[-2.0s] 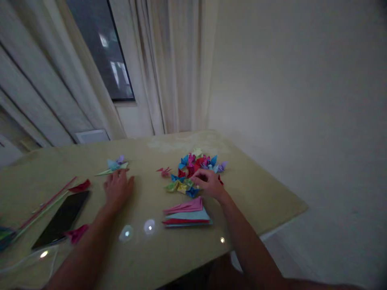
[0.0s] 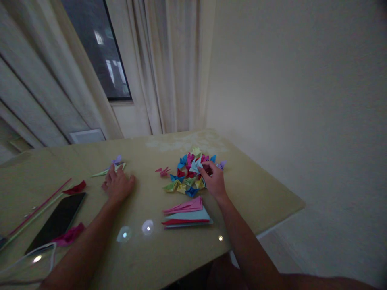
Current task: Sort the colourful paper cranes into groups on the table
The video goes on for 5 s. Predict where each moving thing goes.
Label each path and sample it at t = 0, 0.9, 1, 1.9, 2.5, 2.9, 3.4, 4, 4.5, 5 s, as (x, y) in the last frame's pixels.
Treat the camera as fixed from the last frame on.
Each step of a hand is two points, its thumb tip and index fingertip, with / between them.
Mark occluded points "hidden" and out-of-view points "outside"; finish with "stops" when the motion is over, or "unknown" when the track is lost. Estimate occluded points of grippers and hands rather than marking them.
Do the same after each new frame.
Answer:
light blue paper crane: (196, 165) (192, 164) (184, 163) (172, 164) stops
light green folded paper triangle: (109, 171) (134, 186) (137, 188) (189, 187) (188, 199) (192, 189) (191, 206) (185, 205) (188, 207) (188, 207)
magenta paper crane: (70, 235) (70, 235) (70, 235) (70, 235) (126, 209) (148, 191) (151, 187) (159, 193) (174, 201) (188, 185)
right hand: (199, 167)/(199, 166) (196, 164)/(195, 163) (189, 163)/(187, 162) (197, 189)/(196, 191) (197, 197)/(196, 200) (202, 186)/(202, 189) (202, 195)/(194, 197) (190, 201)/(193, 198) (180, 200)/(181, 199) (196, 175)/(196, 179)

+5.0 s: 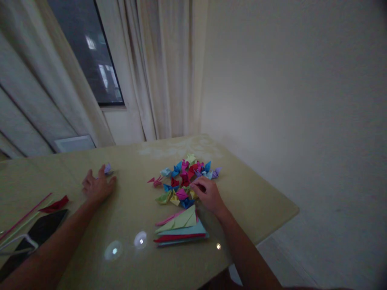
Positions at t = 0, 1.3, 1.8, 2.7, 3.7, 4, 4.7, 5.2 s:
lavender paper crane: (108, 169) (182, 187) (184, 180) (181, 177) stops
red paper crane: (56, 205) (56, 205) (78, 196) (154, 199) hidden hidden hidden hidden
left hand: (116, 174)/(106, 168) (126, 185)/(119, 176) (79, 199)/(79, 196) (162, 198)/(162, 194) (177, 187)/(177, 177) (181, 189)/(180, 181) (182, 192)/(186, 184) (182, 192)/(184, 179)
right hand: (190, 184)/(191, 188) (182, 185)/(181, 184) (191, 178)/(189, 176) (199, 174)/(200, 171) (187, 168)/(183, 163) (200, 180)/(199, 163) (196, 167)/(196, 165) (188, 180)/(187, 180)

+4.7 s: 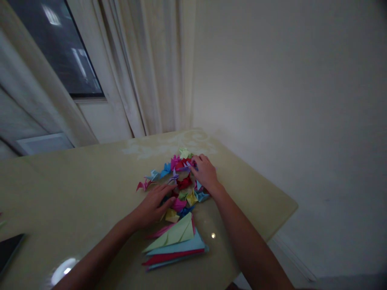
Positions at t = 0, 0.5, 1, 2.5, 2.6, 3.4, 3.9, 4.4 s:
magenta paper crane: (179, 205) (179, 205) (179, 205) (179, 206) (178, 206) (174, 214) stops
stack of folded paper triangles: (178, 246) (178, 246) (178, 246) (178, 246) (178, 246) (178, 246) (182, 239) (181, 238)
right hand: (190, 166)/(190, 164) (182, 182)/(181, 181) (199, 167)/(203, 166) (197, 175)/(199, 181) (190, 177)/(191, 181) (217, 186)/(212, 186) (191, 219)/(187, 211) (250, 235)/(235, 196)

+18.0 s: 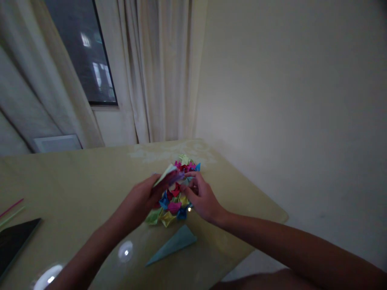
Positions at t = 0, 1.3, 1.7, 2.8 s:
stack of folded paper triangles: (171, 177) (170, 161) (163, 166) (167, 159)
light blue folded paper triangle: (176, 244) (165, 201) (166, 200) (169, 197)
left hand: (166, 187)/(169, 182) (171, 163)/(174, 163) (163, 159)/(164, 162) (163, 158)/(165, 163)
right hand: (181, 189)/(184, 182) (165, 208)/(168, 206) unknown

